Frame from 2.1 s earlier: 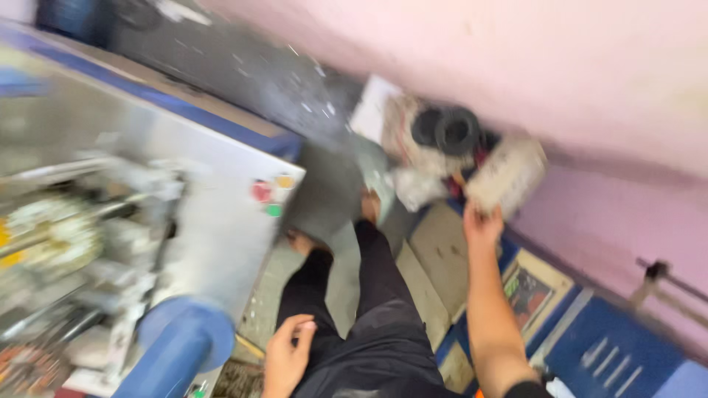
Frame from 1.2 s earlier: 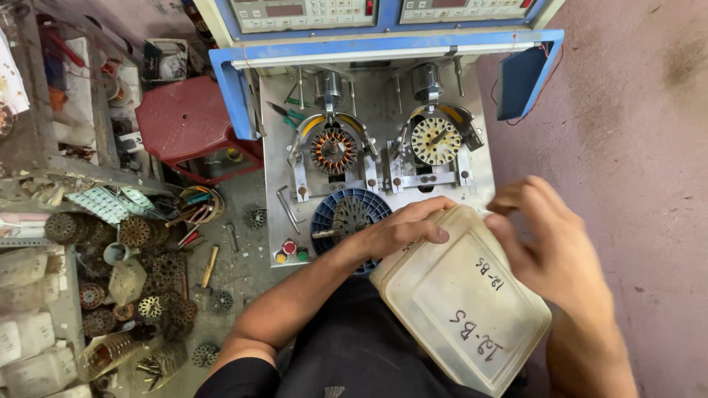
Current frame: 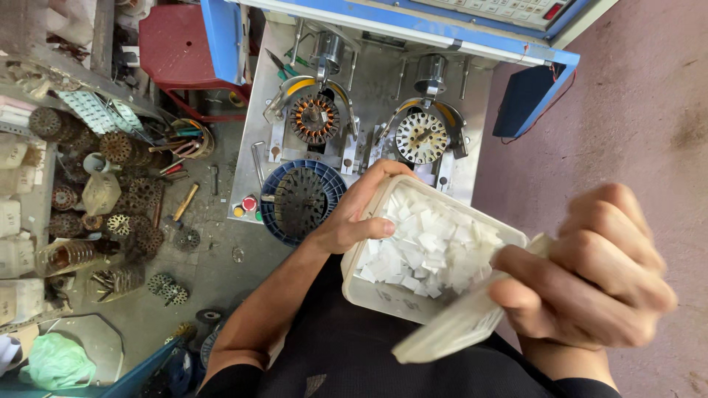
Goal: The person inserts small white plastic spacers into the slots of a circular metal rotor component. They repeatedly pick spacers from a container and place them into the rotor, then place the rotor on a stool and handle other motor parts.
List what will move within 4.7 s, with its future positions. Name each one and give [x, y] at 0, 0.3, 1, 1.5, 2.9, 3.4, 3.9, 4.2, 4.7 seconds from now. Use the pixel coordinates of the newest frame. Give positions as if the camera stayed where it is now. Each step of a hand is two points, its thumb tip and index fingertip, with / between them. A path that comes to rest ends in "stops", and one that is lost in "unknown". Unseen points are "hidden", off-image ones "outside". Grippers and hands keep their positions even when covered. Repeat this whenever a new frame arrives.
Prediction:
translucent plastic container of white spacers: [429, 248] [401, 241] [452, 138] [460, 110] [451, 99] stops
translucent plastic lid marked 12-BS: [470, 313] [586, 305] [455, 189] [453, 145] [441, 121] stops
small white plastic spacer: hidden hidden hidden hidden outside outside outside [422, 138] [316, 203]
left hand: [389, 227]/[414, 175] [337, 208]/[357, 158] [396, 93]/[387, 87] [438, 97]/[409, 69] [284, 112]/[280, 96] unknown
right hand: [475, 286]/[494, 259] [632, 265]/[612, 260] [551, 154]/[513, 126] [524, 123]/[513, 108] outside outside outside [431, 131]/[433, 126] [331, 210]/[331, 205]

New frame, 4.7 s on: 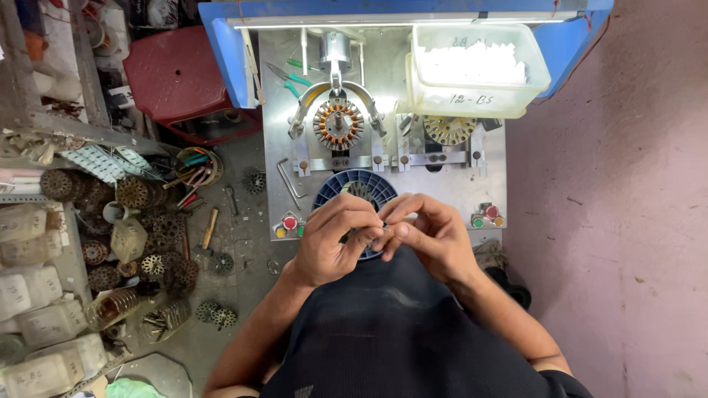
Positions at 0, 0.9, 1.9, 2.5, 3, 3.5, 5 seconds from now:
small white plastic spacer: [386, 228] [313, 241] [327, 233] [324, 232] [337, 212] [331, 218] hidden
left hand: [386, 233]/[380, 222] [307, 248]/[302, 240] [321, 233]/[312, 229] [317, 235]/[312, 233] [340, 261]/[322, 172] [347, 252]/[333, 184] [324, 220]/[320, 214]
right hand: [400, 230]/[398, 224] [319, 250]/[323, 241] [338, 241]/[343, 231] [328, 239]/[333, 231] [342, 219]/[342, 205] [340, 220]/[336, 212] [336, 222]/[338, 216]

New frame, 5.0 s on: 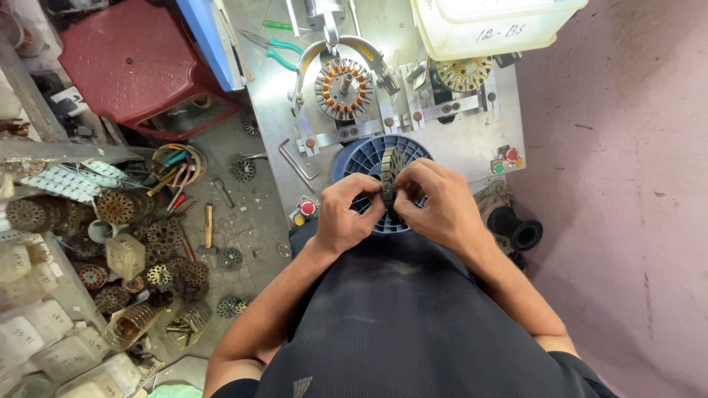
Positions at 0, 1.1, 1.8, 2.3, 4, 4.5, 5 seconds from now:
slotted gray metal rotor with shaft: [393, 177] [394, 172] [394, 172] [394, 172] [396, 184] [405, 185] [405, 185]
small white plastic spacer: hidden [383, 197] [402, 196] [395, 209] [393, 189] stops
left hand: [381, 194]/[378, 188] [376, 197]/[375, 192] [400, 206]/[398, 196] [388, 211]/[388, 211] [379, 192]/[382, 186] [379, 191]/[381, 182] [379, 188]/[382, 180]
right hand: [399, 192]/[402, 185] [393, 198]/[392, 190] [407, 206]/[414, 194] [399, 214]/[400, 197] [402, 190]/[399, 182] outside [511, 3]/outside

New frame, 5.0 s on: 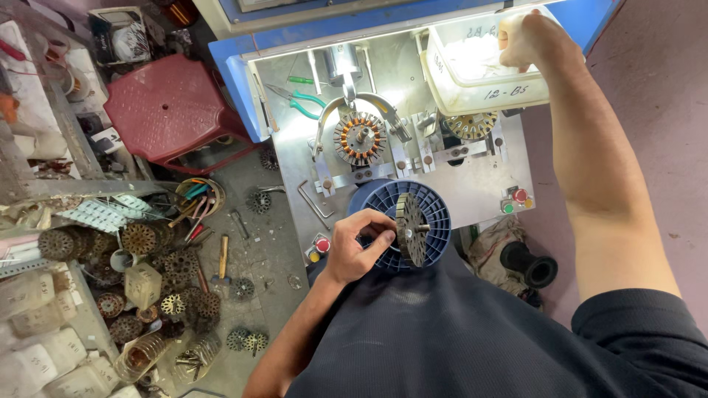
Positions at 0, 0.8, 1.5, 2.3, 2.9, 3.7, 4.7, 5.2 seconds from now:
small white plastic spacer: hidden hidden [539, 54] [429, 222] [449, 247] [414, 232] [414, 219] [407, 234]
left hand: [389, 233]/[393, 225] [389, 235]/[393, 228] [386, 208]/[388, 203] [424, 225]/[422, 219] [439, 247]/[453, 238] [413, 239]/[410, 234] [421, 276]/[400, 188] [422, 272]/[402, 195]
right hand: [512, 60]/[507, 48] [502, 81]/[507, 54] [528, 41]/[527, 30] [435, 222]/[426, 211] [468, 192]/[471, 236] [419, 234]/[424, 226] [419, 226]/[421, 212] [413, 235]/[411, 228]

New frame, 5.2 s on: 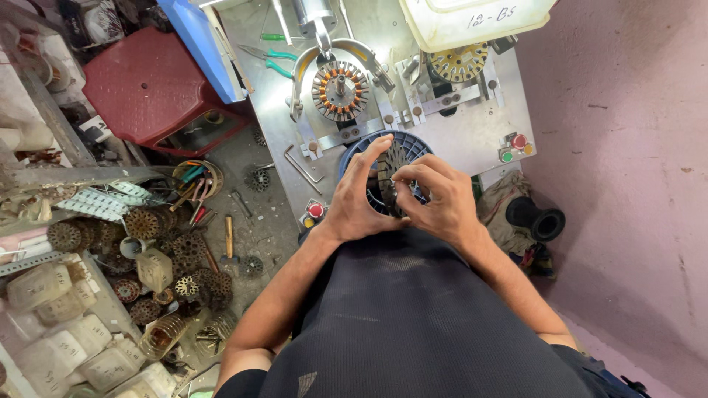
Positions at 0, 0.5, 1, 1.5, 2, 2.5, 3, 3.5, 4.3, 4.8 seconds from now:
small white plastic spacer: hidden hidden hidden hidden [426, 204] [395, 184] [405, 186] [401, 183] [391, 173] [394, 177]
left hand: [413, 221]/[385, 140] [378, 189]/[378, 175] [380, 187]/[382, 178] [378, 185]/[374, 176] [409, 201]/[406, 194] [387, 188]/[388, 181] [401, 194]/[398, 186] [401, 198]/[393, 179] [393, 210]/[375, 150] [378, 185]/[380, 175]
right hand: [400, 182]/[397, 174] [402, 178]/[400, 171] [405, 183]/[404, 172] [402, 179]/[398, 162] [445, 170]/[399, 160] [401, 192]/[402, 188] [412, 192]/[417, 183] [409, 186]/[407, 168] [397, 182]/[393, 170] [402, 180]/[401, 171]

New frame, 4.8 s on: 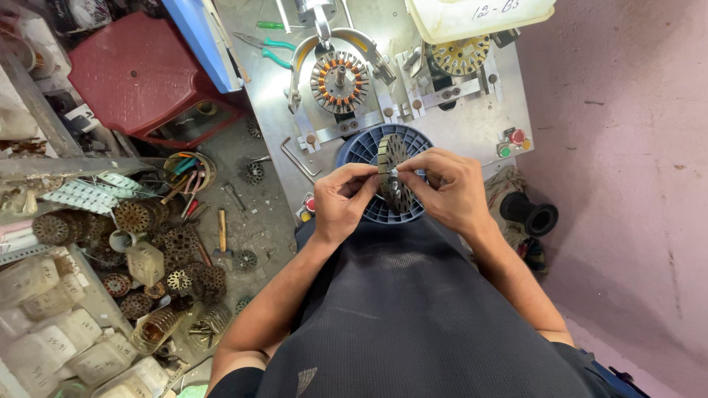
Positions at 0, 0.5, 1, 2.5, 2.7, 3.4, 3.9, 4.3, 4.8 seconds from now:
small white plastic spacer: hidden hidden [433, 199] [407, 186] [410, 184] [396, 188] [399, 161] [396, 170] [393, 166]
left hand: [377, 180]/[380, 170] [379, 180]/[380, 168] [428, 210]/[424, 201] [402, 187]/[403, 176] [404, 188]/[402, 178] [389, 193]/[390, 191] [410, 219]/[389, 126] [413, 213]/[394, 133] [380, 175]/[382, 163]
right hand: [402, 175]/[402, 166] [418, 159]/[400, 150] [456, 145]/[399, 160] [411, 189]/[415, 181] [418, 182]/[420, 176] [401, 196]/[403, 179] [406, 167]/[406, 153] [402, 170]/[400, 160] [403, 171]/[404, 162]

